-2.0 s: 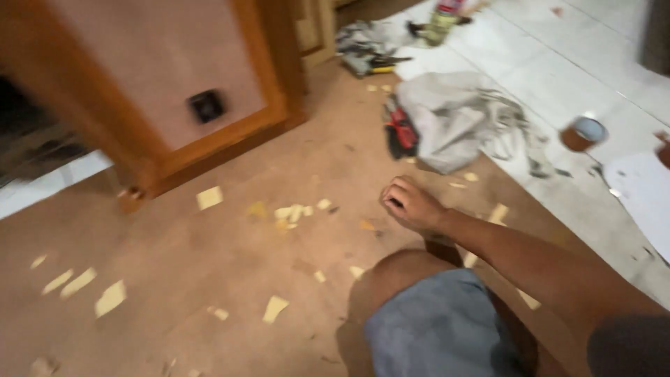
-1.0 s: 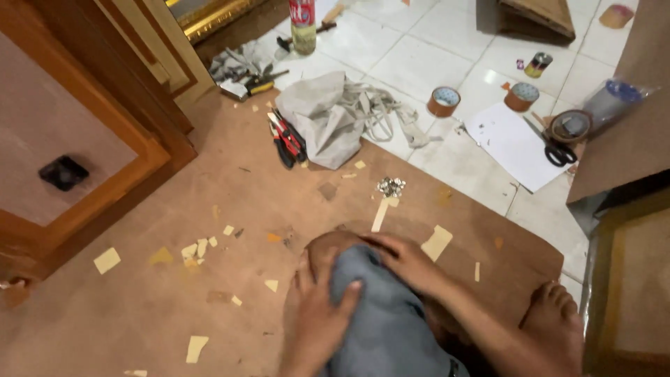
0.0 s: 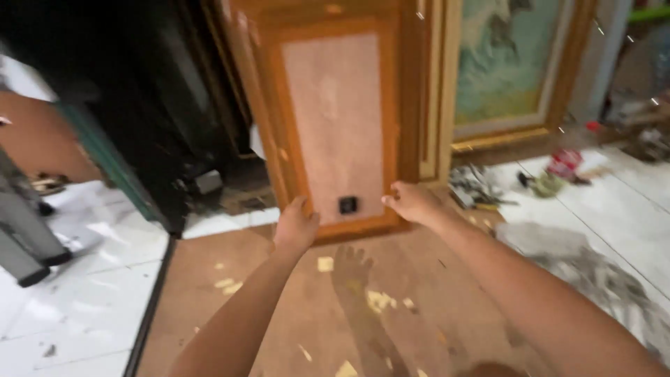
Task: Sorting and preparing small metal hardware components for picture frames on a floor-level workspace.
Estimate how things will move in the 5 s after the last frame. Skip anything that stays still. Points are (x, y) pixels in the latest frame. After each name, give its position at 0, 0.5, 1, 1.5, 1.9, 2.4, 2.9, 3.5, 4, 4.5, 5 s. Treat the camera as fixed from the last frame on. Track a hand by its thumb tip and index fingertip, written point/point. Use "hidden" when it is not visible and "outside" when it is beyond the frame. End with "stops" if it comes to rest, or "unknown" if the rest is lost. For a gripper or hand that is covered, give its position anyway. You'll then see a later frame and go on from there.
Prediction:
gold picture frame with taped plywood back and black clock mechanism: (335, 120) (335, 120) (335, 120) (325, 118) (323, 125) (336, 161) (312, 123) (291, 245) (296, 275) (313, 360) (307, 356)
left hand: (316, 215)/(305, 201) (302, 105)/(288, 70) (284, 99)/(271, 53) (278, 69)/(249, 35) (269, 53)/(196, 18) (263, 154)/(230, 138) (223, 190)/(138, 143) (224, 245)/(199, 193) (212, 280)/(177, 248) outside outside
right hand: (384, 198)/(390, 191) (327, 91)/(325, 58) (318, 71)/(323, 48) (304, 48)/(318, 8) (306, 56)/outside (279, 99)/(281, 26) outside (425, 202)/(455, 173) (420, 247)/(445, 218) (481, 280)/(483, 270) (494, 314)/(496, 293)

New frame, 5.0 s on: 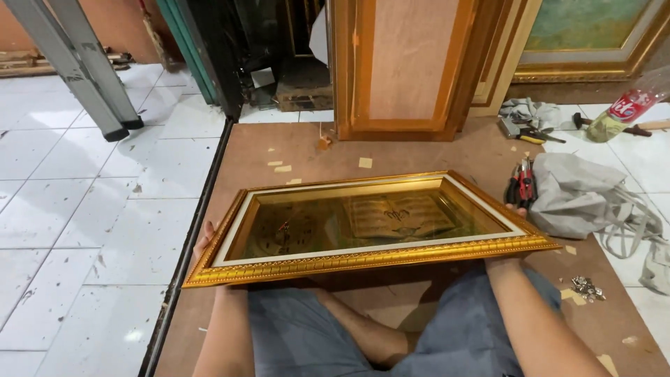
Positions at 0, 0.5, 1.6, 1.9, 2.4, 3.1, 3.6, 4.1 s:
gold picture frame with taped plywood back and black clock mechanism: (356, 225) (356, 170) (338, 49) (341, 60) (359, 80) (432, 116) (387, 154) (371, 207)
left hand: (206, 240)/(192, 228) (146, 162)/(186, 151) (230, 23)/(213, 24) outside (316, 21)/outside (292, 183)/(287, 174) (276, 154)/(255, 164) (281, 186)/(261, 195)
right hand: (527, 219)/(534, 202) (578, 108)/(541, 106) outside outside/(497, 4) outside (622, 50)/outside (501, 128)/(517, 129) (455, 180)/(480, 196)

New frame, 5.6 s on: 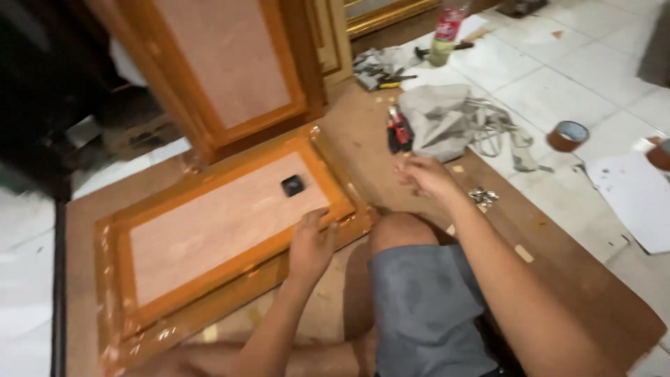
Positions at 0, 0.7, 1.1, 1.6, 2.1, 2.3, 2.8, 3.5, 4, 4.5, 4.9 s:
small silver metal hanger: hidden hidden (462, 176) (406, 158) (481, 104) (472, 112) (413, 193) (403, 185) (402, 187) stops
left hand: (336, 223)/(330, 211) (454, 196)/(459, 196) (459, 183)/(462, 179) (409, 166)/(410, 159) (473, 105)/(480, 102) (470, 116)/(471, 113) (408, 194)/(408, 190) (402, 183)/(400, 181) (398, 186)/(399, 183) stops
right hand: (398, 164)/(401, 160) (476, 194)/(480, 188) (472, 196)/(475, 191) (469, 152)/(472, 146) (507, 99)/(504, 95) (480, 110)/(475, 102) (412, 195)/(414, 190) (406, 189)/(410, 181) (403, 186)/(400, 190) (400, 188)/(398, 188) (400, 194)/(393, 191)

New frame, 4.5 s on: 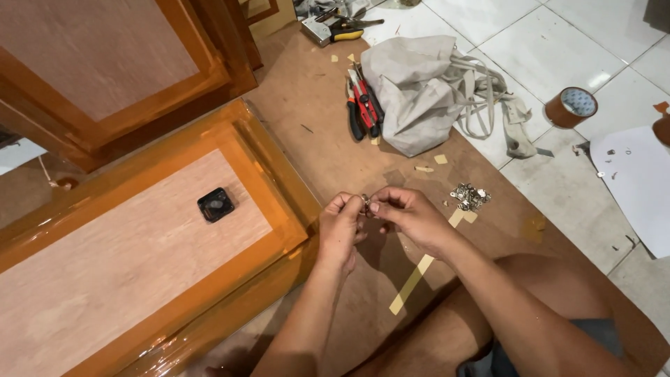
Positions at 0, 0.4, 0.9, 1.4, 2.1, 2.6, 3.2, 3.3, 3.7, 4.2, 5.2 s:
left hand: (364, 203)/(362, 206) (368, 209)/(368, 206) (364, 210)/(362, 206) (374, 213)/(372, 207) (376, 216)/(374, 207) (376, 216)/(375, 206) (380, 216)/(382, 207) (380, 217)/(381, 207) (379, 220)/(379, 211) (382, 221)/(383, 212) (374, 211)/(372, 204)
right hand: (370, 206)/(368, 205) (371, 210)/(361, 205) (393, 213)/(384, 205) (473, 183)/(469, 176) (474, 181)/(470, 175) (470, 185)/(467, 179) (466, 205)/(474, 178) (467, 205)/(470, 184) (488, 181)/(486, 178) (477, 210)/(478, 199) (454, 215)/(470, 211)

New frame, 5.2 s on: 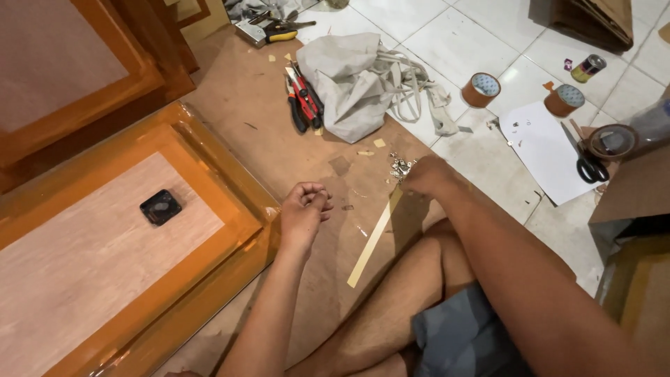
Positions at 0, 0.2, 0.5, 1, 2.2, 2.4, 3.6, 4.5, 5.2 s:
left hand: (322, 194)/(321, 188) (322, 196)/(321, 187) (327, 197)/(329, 188) (320, 194)/(316, 190) (322, 185)/(322, 175) (321, 187)/(321, 175) (318, 189)/(317, 183) (315, 188)/(313, 184) (310, 182)/(309, 169)
right hand: (398, 193)/(412, 188) (423, 183)/(429, 180) (412, 189)/(417, 185) (359, 177)/(364, 170) (325, 183)/(325, 180) (325, 184)/(324, 181) (322, 180)/(314, 180) (332, 185)/(330, 182) (318, 189)/(322, 181)

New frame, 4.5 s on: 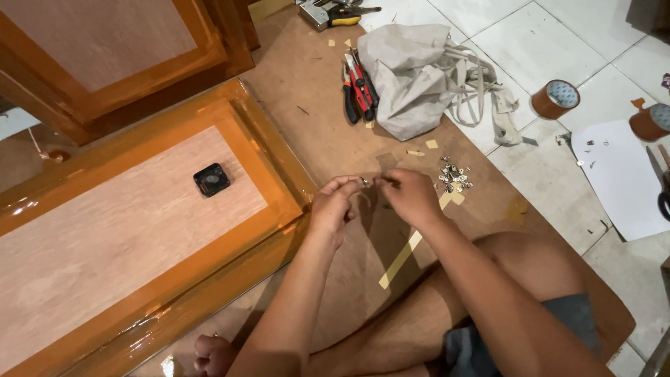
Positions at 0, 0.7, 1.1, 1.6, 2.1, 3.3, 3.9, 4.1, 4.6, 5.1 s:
small silver metal hanger: (365, 182) (362, 181) (368, 177) (370, 179) (349, 210) (349, 210) hidden hidden hidden hidden
left hand: (362, 182)/(360, 178) (357, 176)/(357, 161) (360, 167)/(361, 156) (368, 176)/(376, 167) (338, 181)/(342, 169) (419, 223)/(395, 188) (469, 196)/(454, 159) (455, 194)/(451, 157) (440, 171)/(444, 165) (396, 173)/(396, 165)
right hand: (378, 181)/(376, 177) (364, 183)/(367, 175) (365, 180)/(362, 177) (365, 183)/(367, 182) (366, 194)/(360, 189) (463, 167)/(441, 150) (476, 177)/(468, 168) (464, 189)/(467, 177) (461, 174)/(461, 171) (397, 176)/(400, 165)

